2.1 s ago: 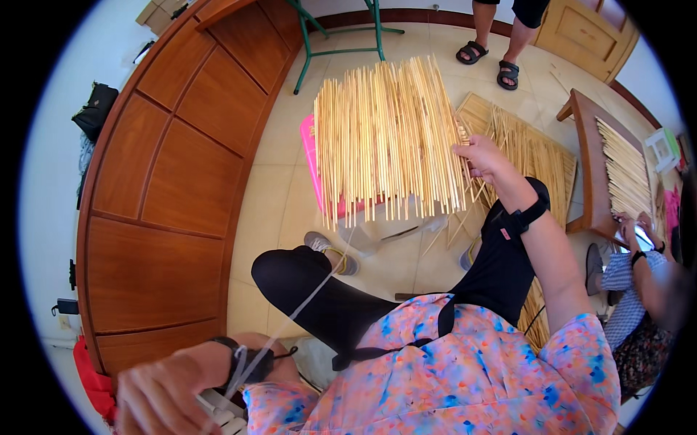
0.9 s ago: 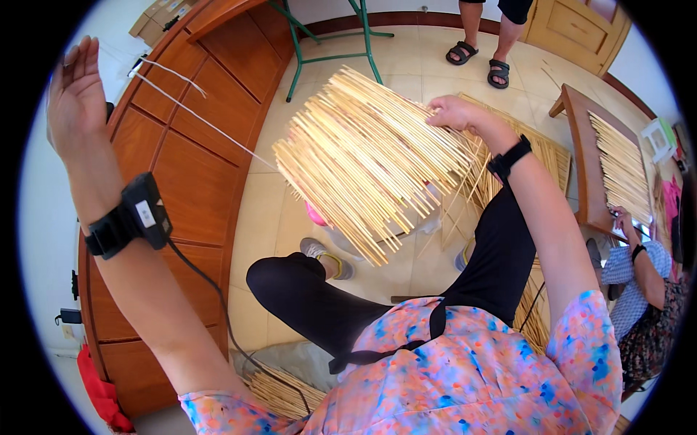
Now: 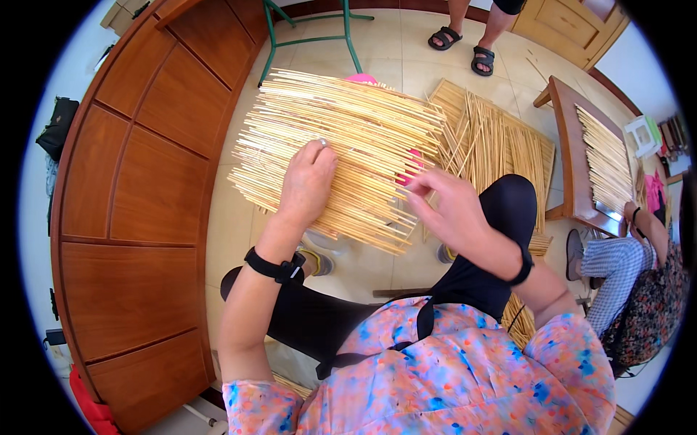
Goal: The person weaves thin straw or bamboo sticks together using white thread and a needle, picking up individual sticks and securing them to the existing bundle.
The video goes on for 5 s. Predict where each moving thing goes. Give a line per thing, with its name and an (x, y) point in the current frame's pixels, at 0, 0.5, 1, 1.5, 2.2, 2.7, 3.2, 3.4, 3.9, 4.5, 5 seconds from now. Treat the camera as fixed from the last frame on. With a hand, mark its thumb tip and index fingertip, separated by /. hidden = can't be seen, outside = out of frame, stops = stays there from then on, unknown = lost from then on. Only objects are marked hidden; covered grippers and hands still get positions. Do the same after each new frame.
woven straw stick mat: (340, 156) (341, 158) (343, 161) (346, 163) (353, 156) (355, 162) (373, 164) (372, 165) (369, 164) (407, 158) (450, 165)
needle with white thread: (250, 154) (268, 173) (270, 181) (280, 185) (280, 180) (290, 193) (399, 203) (398, 204) (390, 210) (434, 231) (399, 272)
left hand: (332, 159)/(329, 156) (328, 161)/(324, 154) (338, 175)/(340, 165) (340, 174)/(339, 170) (351, 160)/(346, 156) (358, 172)/(354, 167) (386, 205)/(386, 202) (386, 204)/(385, 202) (385, 191)/(386, 186) (405, 205)/(411, 196) (369, 228)/(377, 211)
right hand: (413, 201)/(415, 188) (391, 246)/(381, 228) (394, 223)/(387, 219) (409, 240)/(389, 228) (385, 254)/(377, 228) (404, 205)/(399, 203) (409, 211)/(411, 215) (410, 213)/(411, 214) (405, 213)/(401, 205) (486, 202)/(481, 193) (575, 233)/(580, 220)

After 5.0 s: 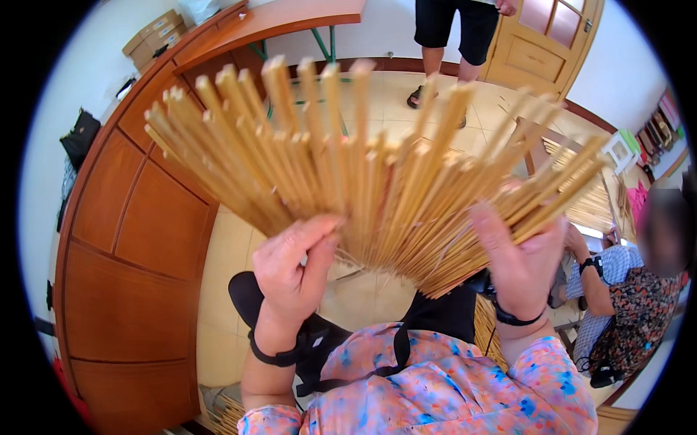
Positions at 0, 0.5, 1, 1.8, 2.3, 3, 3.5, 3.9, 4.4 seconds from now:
woven straw stick mat: (370, 185) (429, 149) (453, 136) (465, 146) (396, 177) (364, 221) (366, 210) (350, 226) (371, 232)
needle with white thread: (351, 266) (339, 242) (356, 215) (377, 202) (249, 242) (219, 226) (220, 268) (332, 276) (340, 273)
left hand: (329, 236)/(332, 222) (312, 234)/(318, 231) (350, 242)/(351, 243) (286, 194)/(288, 191) (128, 240)/(136, 230) (66, 220)/(71, 208) (97, 246)/(97, 236) (324, 292)/(328, 289) (351, 287)/(357, 270)
right hand: (464, 213)/(475, 208) (547, 171)/(548, 152) (555, 168)/(558, 155) (526, 180)/(518, 179) (447, 192)/(446, 200) (401, 233)/(405, 226) (385, 269)/(391, 247) (370, 291)/(379, 261) (386, 287)/(387, 258)

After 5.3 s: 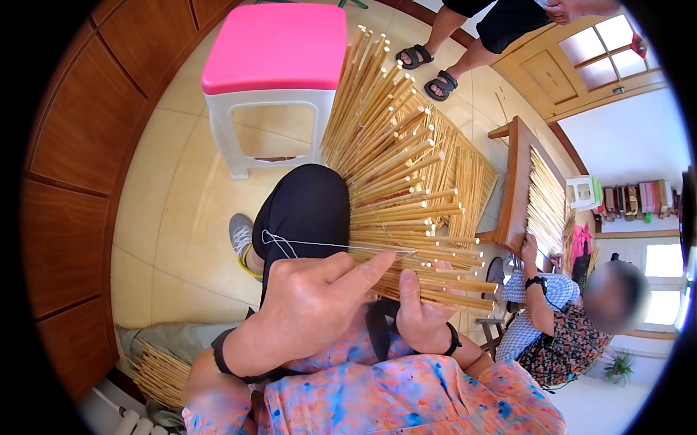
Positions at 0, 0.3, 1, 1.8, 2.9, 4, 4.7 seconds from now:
woven straw stick mat: (387, 185) (388, 186) (382, 182) (348, 178) (346, 173) (342, 170) (345, 166)
left hand: (360, 280)/(389, 251) (361, 283)/(390, 254) (343, 297)/(376, 259) (307, 297)/(333, 267) (333, 309)/(340, 282) (332, 317)/(324, 276) (330, 284)/(318, 255)
right hand: (402, 271)/(398, 255) (401, 273)/(398, 256) (389, 273)/(395, 247) (362, 301)/(395, 239) (358, 299)/(385, 232) (359, 298)/(384, 230) (358, 294)/(384, 222)

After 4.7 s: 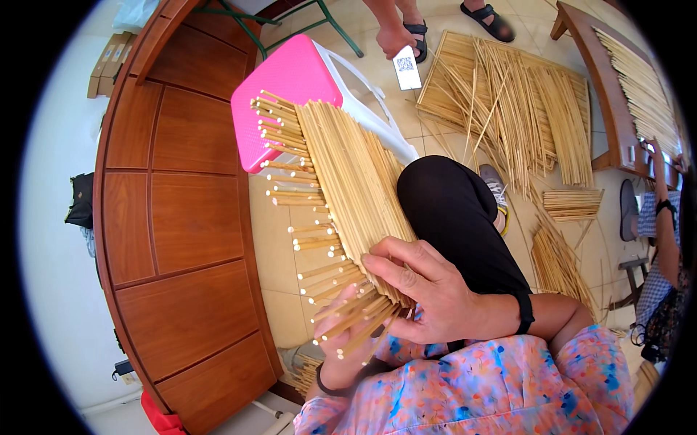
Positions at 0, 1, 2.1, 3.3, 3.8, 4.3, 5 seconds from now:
woven straw stick mat: (343, 207) (345, 210) (340, 208) (344, 207) (353, 203) (366, 204) (373, 188)
needle with white thread: hidden hidden hidden hidden hidden (379, 264) (329, 284)
left hand: (371, 304)/(352, 285) (379, 314)/(356, 288) (367, 303)/(352, 285) (364, 291)/(353, 281) (369, 286)/(365, 277) (369, 278)/(356, 262) (404, 272)/(393, 266)
right hand: (393, 311)/(368, 257) (394, 309)/(366, 258) (394, 307)/(365, 259) (400, 307)/(371, 259) (400, 303)/(389, 245) (411, 288)/(404, 241) (422, 274)/(426, 245)

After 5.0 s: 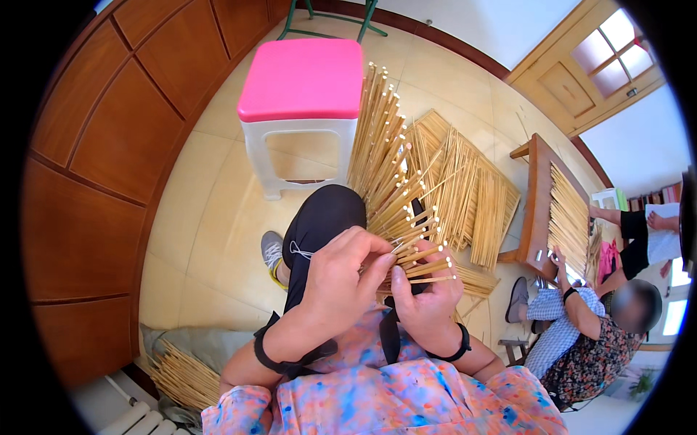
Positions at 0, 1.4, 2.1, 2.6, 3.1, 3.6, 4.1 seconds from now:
woven straw stick mat: (390, 185) (389, 185) (359, 188) (357, 192) (357, 190) (351, 190) (347, 190)
needle with white thread: (305, 253) (332, 240) hidden hidden hidden hidden hidden
left hand: (389, 261)/(383, 253) (383, 270)/(388, 257) (335, 260)/(327, 243) (320, 266)/(311, 249) (321, 276)/(318, 255) (316, 270)/(311, 255) (303, 288)/(299, 261)
right hand: (395, 270)/(417, 243) (394, 270)/(414, 244) (364, 301)/(386, 242) (358, 309)/(380, 245) (354, 310)/(379, 244) (352, 305)/(373, 245) (350, 306)/(373, 245)

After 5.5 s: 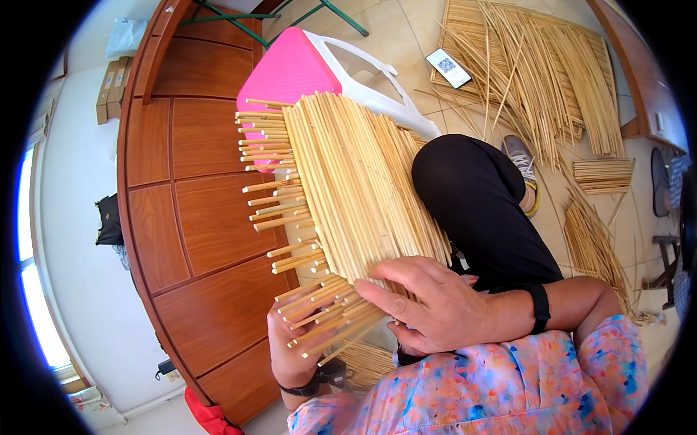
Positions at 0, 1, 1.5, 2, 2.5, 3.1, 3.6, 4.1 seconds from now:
woven straw stick mat: (348, 207) (352, 203) (353, 204) (351, 201) (349, 208) (352, 206) (341, 206) (313, 220)
needle with white thread: hidden hidden hidden hidden hidden (428, 297) (410, 300) (389, 293)
left hand: (335, 330)/(323, 299) (334, 310)/(326, 295) (332, 316)/(332, 297) (327, 298)/(327, 290) (327, 284)/(326, 281) (322, 278)/(317, 267) (323, 299)/(315, 290) (329, 287)/(321, 274)
right hand: (398, 321)/(362, 284) (399, 318)/(361, 286) (399, 314)/(363, 284) (401, 319)/(361, 281) (426, 298)/(408, 250) (434, 272)/(429, 308) (420, 267)/(416, 290) (402, 237)/(403, 214)

